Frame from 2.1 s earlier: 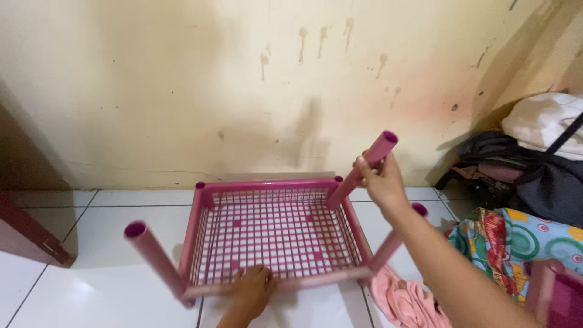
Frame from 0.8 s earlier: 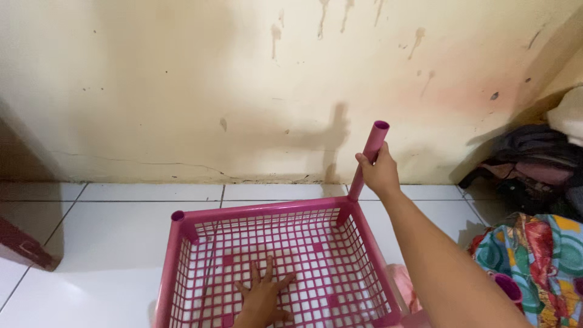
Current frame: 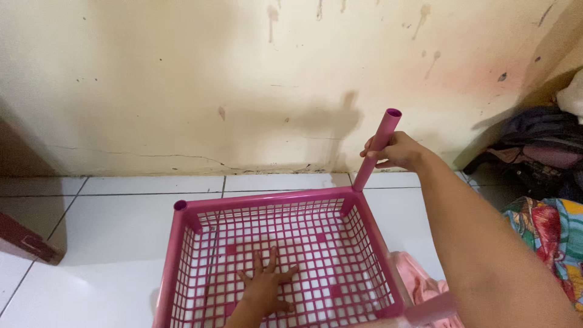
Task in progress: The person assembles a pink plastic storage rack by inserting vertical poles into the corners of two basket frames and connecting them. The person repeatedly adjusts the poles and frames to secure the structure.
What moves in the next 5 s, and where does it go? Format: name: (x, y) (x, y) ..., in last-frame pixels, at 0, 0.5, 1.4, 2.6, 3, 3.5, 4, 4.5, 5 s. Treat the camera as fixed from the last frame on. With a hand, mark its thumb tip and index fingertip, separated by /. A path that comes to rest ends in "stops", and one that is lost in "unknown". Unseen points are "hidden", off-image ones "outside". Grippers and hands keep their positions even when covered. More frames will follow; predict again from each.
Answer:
pink basket frame with two poles attached: (281, 262) (267, 257) (293, 260) (265, 255) (270, 244) (264, 252) (261, 256) (252, 256) (257, 262)
pink plastic pole: (376, 149) (395, 172) (420, 237) (383, 285) (386, 295) (377, 282) (383, 274) (380, 268) (359, 273)
left hand: (290, 317)/(297, 270) (279, 291)/(287, 259) outside outside outside/(296, 320) outside/(313, 325) outside outside outside
right hand: (370, 156)/(368, 150) (393, 181)/(390, 173) (429, 246)/(448, 251) (357, 301)/(364, 312) (358, 307)/(369, 294) (361, 299)/(365, 317) (358, 306)/(369, 324) (359, 294)/(368, 310) (351, 306)/(355, 325)

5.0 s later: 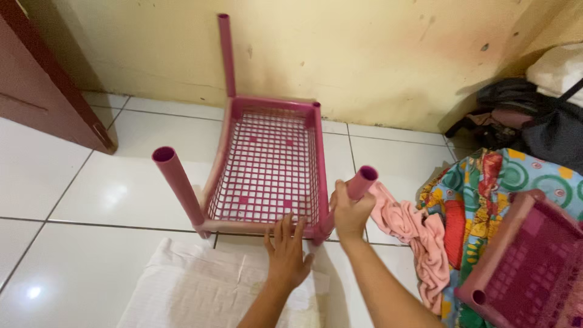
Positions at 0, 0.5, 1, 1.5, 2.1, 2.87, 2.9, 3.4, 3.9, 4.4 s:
pink basket frame with two poles attached: (267, 170) (293, 179) (296, 184) (296, 184) (296, 184) (285, 172) (285, 170) (277, 170) (274, 169) (272, 170)
pink plastic pole: (346, 199) (274, 219) (183, 196) stops
pink plastic pole: hidden outside outside outside outside (443, 147) (437, 152) (424, 181) (402, 177) (398, 170)
left hand: (311, 255)/(303, 217) (275, 256)/(265, 239) (223, 239)/(202, 234) (494, 272)/(500, 246) (529, 300)/(539, 272) (266, 218)/(263, 207) (261, 216)/(259, 206) (321, 222)/(320, 201) (334, 221)/(324, 213) (335, 220)/(324, 214)
right hand: (338, 181)/(339, 193) (271, 238)/(291, 210) outside outside outside (431, 145)/(444, 143) (422, 152)/(434, 150) (415, 187)/(424, 183) (382, 189)/(384, 190) (377, 174)/(382, 186)

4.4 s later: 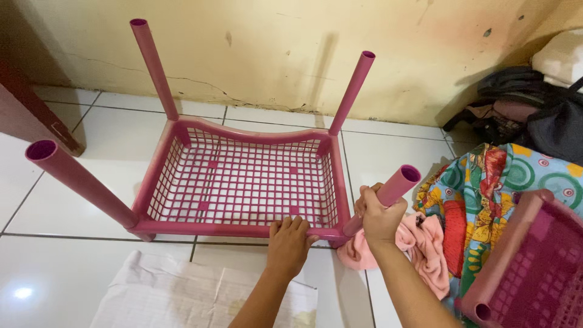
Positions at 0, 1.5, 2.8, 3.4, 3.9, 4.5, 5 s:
pink basket frame with two poles attached: (244, 182) (239, 188) (271, 196) (262, 200) (271, 208) stops
pink plastic pole: (383, 199) (381, 197) (177, 217) (125, 229) stops
left hand: (318, 238)/(306, 230) (316, 237)/(306, 231) (203, 245)/(173, 239) (358, 263)/(320, 226) (514, 313)/(450, 266) outside/(550, 325) (535, 267)/(492, 239)
right hand: (363, 188)/(370, 202) (362, 198)/(373, 201) (359, 283)/(384, 250) (556, 229)/outside outside outside outside

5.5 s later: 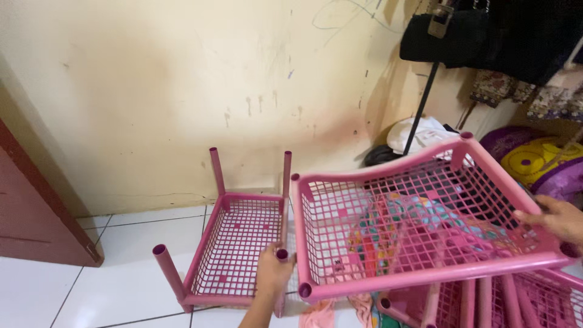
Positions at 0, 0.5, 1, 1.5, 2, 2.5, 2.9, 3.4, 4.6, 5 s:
pink basket frame with two poles attached: (239, 251) (233, 259) (288, 268) (275, 257) (272, 250) (259, 239) stops
pink plastic basket frame: (419, 223) (410, 200) (353, 178) (296, 188) (287, 190) (276, 186) (273, 182) (271, 182) (269, 183) (263, 183)
left hand: (293, 255)/(279, 245) (282, 268)/(279, 281) (265, 294)/(255, 292) (228, 256)/(205, 251) (223, 246)/(199, 236) (213, 230)/(188, 219) (204, 223)/(187, 219) (198, 224)/(190, 221) (208, 234)/(203, 223) (209, 234)/(205, 224)
right hand: (511, 212)/(517, 206) (509, 204)/(511, 203) (449, 189)/(448, 190) (383, 181)/(386, 182) (368, 182)/(373, 184) (363, 202)/(368, 181) (367, 197)/(368, 186) (370, 197)/(369, 187) (218, 227)/(215, 205) (228, 218)/(216, 207)

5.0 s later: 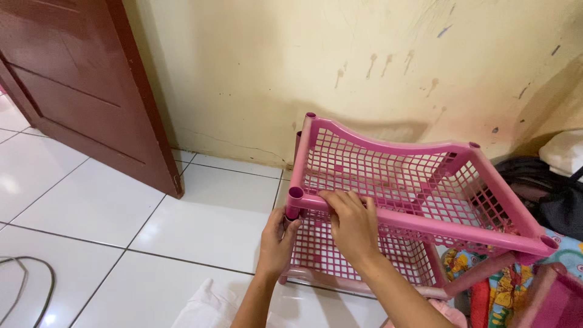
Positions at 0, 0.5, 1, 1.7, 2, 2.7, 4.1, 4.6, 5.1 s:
pink plastic basket frame: (405, 184) (408, 185) (408, 182) (388, 185) (392, 183) (374, 187) (371, 182) (372, 179) (363, 180)
left hand: (300, 221)/(296, 207) (301, 222)/(295, 204) (287, 209)/(291, 203) (269, 201)/(262, 191) (306, 203)/(304, 186) (453, 289)/(454, 264) (451, 283)/(449, 258) (438, 286)/(455, 250) (429, 294)/(437, 249)
right hand: (333, 211)/(322, 194) (334, 218)/(323, 200) (318, 231)/(315, 197) (507, 235)/(538, 223) (530, 256)/(511, 258) (438, 297)/(446, 275) (433, 288)/(439, 275) (434, 297)/(456, 260) (428, 291)/(442, 258)

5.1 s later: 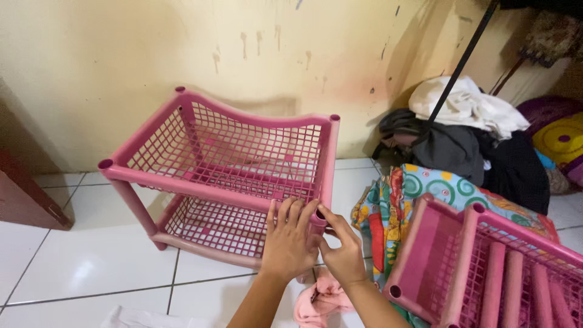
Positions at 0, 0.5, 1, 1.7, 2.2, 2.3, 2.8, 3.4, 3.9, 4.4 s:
pink basket frame with two poles attached: (228, 230) (201, 252) (250, 256) (217, 251) (144, 263) stops
pink plastic pole: (322, 157) (322, 157) (322, 157) (292, 243) (271, 257) (270, 256) (262, 258) (255, 266) (242, 268) (242, 268)
pink plastic basket frame: (241, 153) (235, 164) (243, 163) (229, 152) (218, 150) (218, 148) (218, 146) (215, 151) (215, 144) (215, 150)
left hand: (316, 240)/(315, 200) (285, 215)/(213, 201) (215, 220)/(171, 168) (153, 176)/(147, 171) (277, 223)/(266, 199) (275, 230)/(266, 199) (267, 235)/(259, 198) (262, 243)/(255, 206) (257, 245)/(247, 200) (274, 241)/(245, 209)
right hand: (318, 238)/(320, 206) (317, 249)/(304, 215) (364, 188)/(370, 169) (298, 227)/(305, 205) (275, 241)/(281, 221) (274, 241)/(279, 222) (263, 244)/(265, 227) (255, 251)/(270, 215) (254, 201)/(250, 195) (252, 201)/(252, 209)

